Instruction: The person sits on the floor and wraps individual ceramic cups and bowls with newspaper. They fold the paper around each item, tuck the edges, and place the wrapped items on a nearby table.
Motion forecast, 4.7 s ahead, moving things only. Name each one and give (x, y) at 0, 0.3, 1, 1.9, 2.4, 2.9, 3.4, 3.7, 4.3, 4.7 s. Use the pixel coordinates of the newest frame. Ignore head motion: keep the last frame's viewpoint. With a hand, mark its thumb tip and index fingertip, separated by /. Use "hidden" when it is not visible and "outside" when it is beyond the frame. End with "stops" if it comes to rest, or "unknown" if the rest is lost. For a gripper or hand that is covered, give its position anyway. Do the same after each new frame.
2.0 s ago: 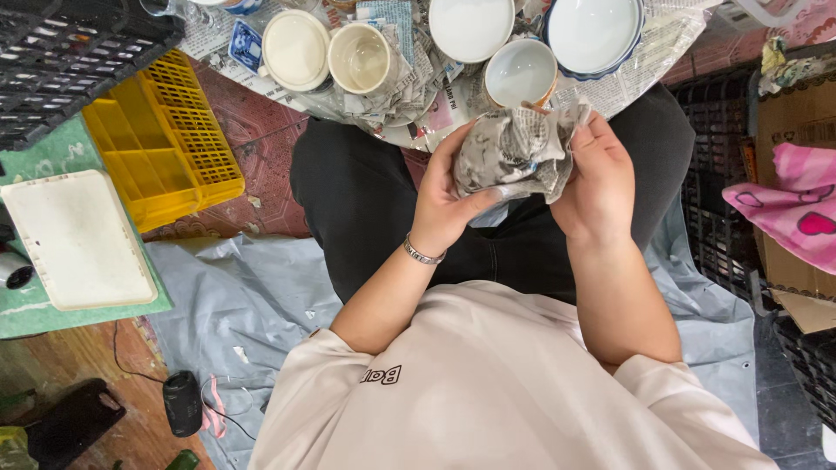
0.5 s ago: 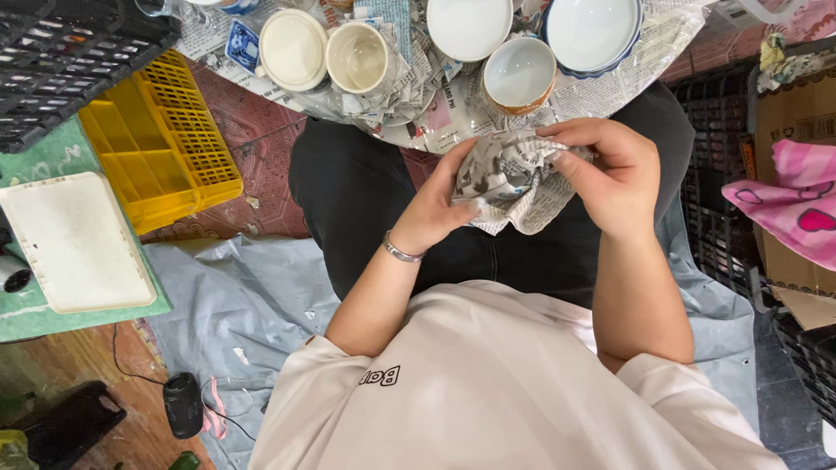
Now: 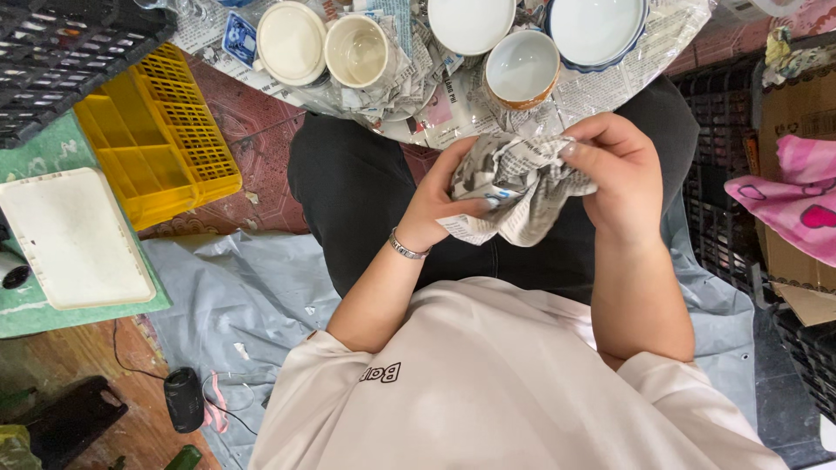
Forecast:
newspaper sheet: (516, 185) (517, 185) (512, 197) (517, 215) (537, 204) (474, 174) (484, 169) (427, 137) (353, 166) (379, 179)
small white cup: hidden hidden hidden hidden (496, 188) (473, 163) (471, 160) (489, 76) outside outside
left hand: (486, 210)/(481, 144) (486, 203)/(476, 144) (487, 204)/(477, 152) (454, 187)/(477, 139) (463, 192)/(481, 152) (444, 154)/(459, 138) (426, 153)/(445, 144) (372, 157)/(381, 138) (334, 198)/(343, 178) (338, 200)/(353, 191)
right hand: (571, 151)/(570, 139) (570, 139)/(570, 121) (539, 141)/(539, 131) (528, 165)/(530, 145) (557, 119)/(551, 120) (486, 188)/(497, 155) (478, 191)/(484, 165) (491, 124)/(500, 92) (487, 15)/outside (496, 26)/outside

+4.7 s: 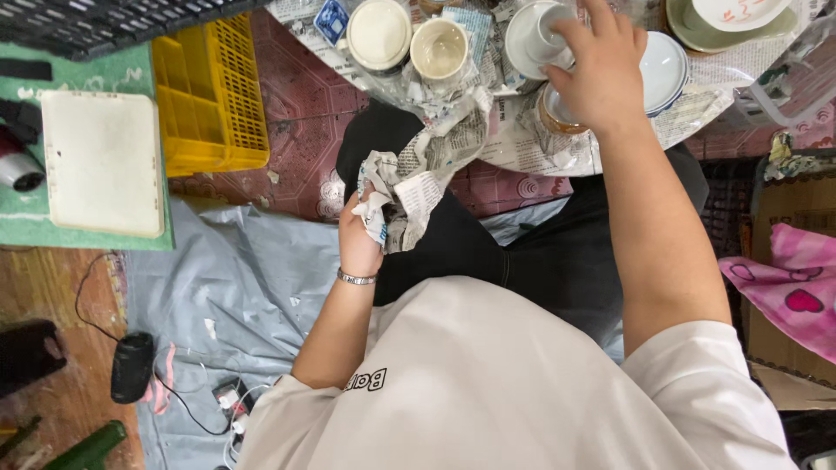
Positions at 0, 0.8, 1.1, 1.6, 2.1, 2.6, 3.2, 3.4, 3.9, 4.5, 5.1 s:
newspaper sheet: (411, 180) (405, 259) (419, 248) (428, 220) (421, 203) (425, 206) (431, 200) (433, 209) (419, 234) (409, 242) (406, 244)
left hand: (369, 188)/(384, 184) (353, 210)/(345, 196) (428, 275)/(426, 261) (424, 240)/(406, 196) (425, 241)/(415, 198) (426, 242)/(418, 202) (426, 239)/(419, 200) (426, 239)/(418, 200) (404, 254)/(426, 232) (435, 291)/(428, 232) (425, 287)/(432, 239)
right hand: (553, 75)/(557, 37) (425, 240)/(420, 215) (429, 226)/(433, 216) (466, 177)/(458, 170) (458, 158)/(448, 150) (464, 169)/(467, 149) (492, 173)/(497, 159) (493, 189)/(498, 160) (478, 215)/(471, 182) (482, 222)/(472, 187) (474, 284)/(465, 271)

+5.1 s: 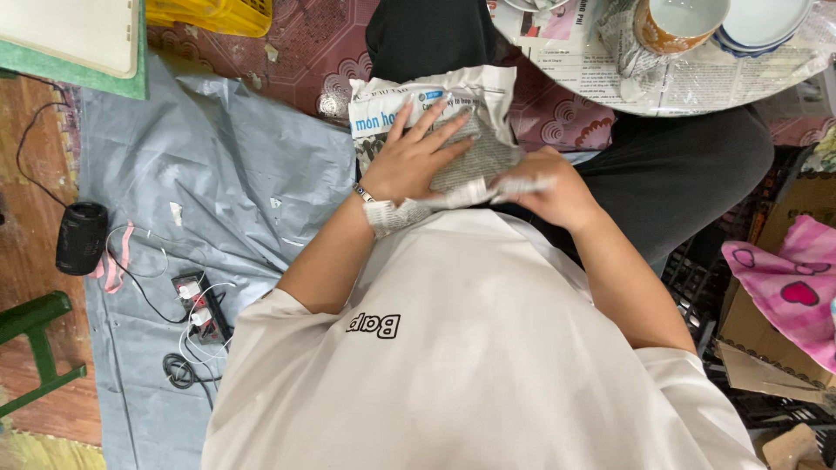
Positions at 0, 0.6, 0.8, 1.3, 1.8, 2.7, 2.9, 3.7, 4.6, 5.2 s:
newspaper sheet: (438, 141) (441, 134) (443, 129) (435, 144) (436, 142) (424, 150) (424, 145) (419, 151) (437, 131) (436, 140)
left hand: (446, 196)/(468, 143) (379, 150)/(396, 144) (379, 134)/(384, 121) (370, 135)/(369, 124) (353, 153)/(368, 169) (372, 177)/(334, 154) (451, 183)/(445, 143) (469, 176)/(450, 123) (471, 181)/(454, 124) (462, 174)/(462, 125)
right hand: (503, 200)/(497, 184) (506, 115)/(506, 116) (503, 100)/(498, 91) (506, 125)/(510, 125) (515, 130)/(518, 134) (494, 146)/(495, 147) (492, 147)/(496, 149) (494, 147)/(488, 139) (511, 154)/(505, 146) (518, 131)/(517, 78)

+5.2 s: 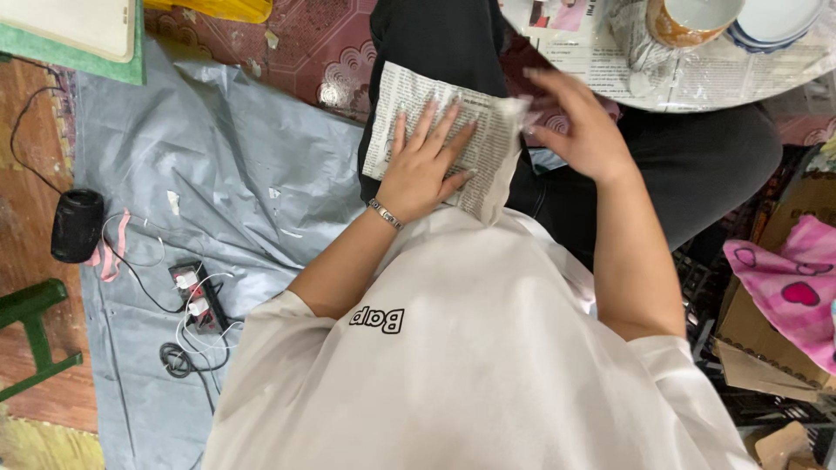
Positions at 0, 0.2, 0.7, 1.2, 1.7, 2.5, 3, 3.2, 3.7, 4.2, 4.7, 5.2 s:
newspaper sheet: (447, 140) (445, 136) (474, 123) (454, 116) (459, 121) (469, 120) (439, 152) (437, 153) (453, 157) (453, 143) (456, 141) (461, 151)
left hand: (472, 174)/(474, 125) (472, 178)/(476, 129) (445, 166)/(448, 118) (449, 164)/(440, 108) (438, 160)/(436, 117) (479, 165)/(436, 96) (454, 179)/(395, 93) (420, 200)/(375, 94) (384, 120)/(377, 86) (412, 170)/(423, 150) (430, 133)/(410, 145) (451, 177)/(416, 102)
right hand: (531, 133)/(532, 78) (511, 135)/(480, 88) (507, 134)/(508, 119) (478, 89)/(498, 89) (469, 95)/(502, 82) (477, 144)/(485, 126) (474, 164)/(449, 146) (475, 163)/(446, 149) (464, 175)/(460, 180) (469, 174)/(457, 155) (474, 146)/(505, 136) (499, 150)/(504, 134)

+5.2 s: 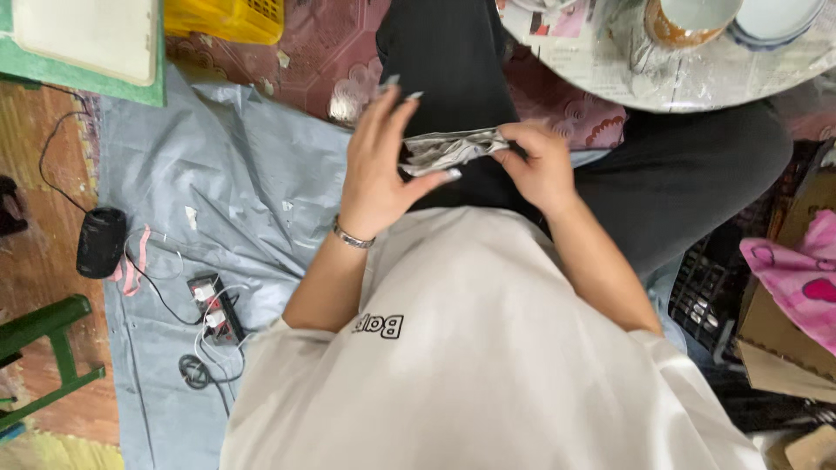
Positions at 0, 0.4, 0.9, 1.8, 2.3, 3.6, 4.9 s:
newspaper sheet: (455, 150) (506, 135) (541, 155) outside outside hidden hidden
left hand: (445, 176)/(407, 104) (492, 161)/(487, 158) (512, 142)/(534, 134) outside outside outside outside
right hand: (493, 148)/(497, 132) (519, 165)/(531, 124) (567, 160)/(558, 156) outside outside outside outside

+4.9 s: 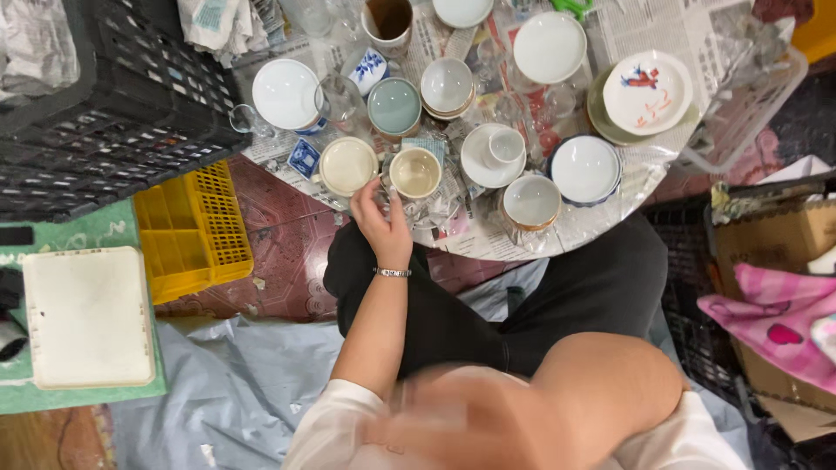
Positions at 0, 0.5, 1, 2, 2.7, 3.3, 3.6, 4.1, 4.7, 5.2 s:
newspaper-wrapped bundle: outside outside outside outside outside outside outside outside (497, 283) (523, 336)
left hand: (394, 196)/(377, 181) (396, 195)/(380, 179) (395, 197)/(380, 182) (395, 196)/(383, 181) (392, 203)/(387, 188) (385, 196)/(383, 189) (381, 194)/(381, 187) (369, 207)/(368, 201) (469, 294)/(468, 266) (475, 324)/(490, 310)
right hand: (406, 443)/(373, 416) (495, 454)/(477, 459) (537, 468)/(506, 457) (585, 442)/(553, 421) (595, 117)/(575, 94) outside outside outside (498, 288)/(493, 268) (532, 348)/(521, 327)

